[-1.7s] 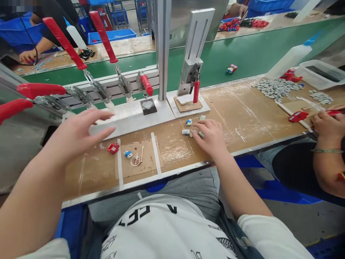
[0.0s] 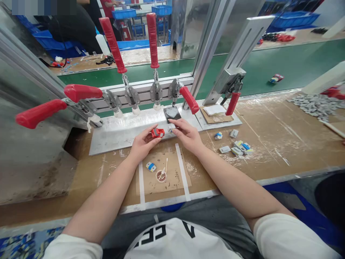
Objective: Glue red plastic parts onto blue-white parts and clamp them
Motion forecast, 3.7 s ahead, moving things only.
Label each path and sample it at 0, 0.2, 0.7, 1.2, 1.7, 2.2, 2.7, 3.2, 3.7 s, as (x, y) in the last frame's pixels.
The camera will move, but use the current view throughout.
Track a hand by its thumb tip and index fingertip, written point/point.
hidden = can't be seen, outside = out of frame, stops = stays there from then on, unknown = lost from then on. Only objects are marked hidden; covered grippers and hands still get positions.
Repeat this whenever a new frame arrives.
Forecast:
red plastic part: (157, 133) (159, 135) (160, 135) (159, 128) (164, 117) (170, 111) stops
small blue-white part: (171, 129) (168, 131) (166, 134) (164, 130) hidden hidden hidden hidden hidden
red-handled toggle clamp lever: (189, 99) (189, 99) (189, 99) (189, 99) (189, 99) (191, 79) (188, 97) (183, 109) (180, 109)
left hand: (161, 139)/(158, 126) (163, 141)/(160, 130) (163, 142)/(161, 132) (160, 126)/(159, 122) (171, 118)/(165, 115) (176, 110)/(172, 108) (177, 109)/(172, 107) (177, 109)/(173, 109) (178, 114)/(172, 109)
right hand: (172, 130)/(167, 122) (169, 135)/(164, 125) (166, 137)/(161, 133) (168, 131)/(163, 125) (176, 118)/(181, 109) (191, 79)/(186, 78) (193, 93)/(188, 96) (184, 116)/(182, 114) (179, 119)/(176, 116)

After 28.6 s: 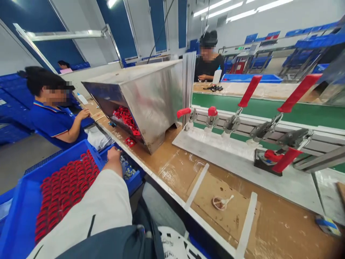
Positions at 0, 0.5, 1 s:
handful of blue-white parts: hidden (116, 144) (297, 229)

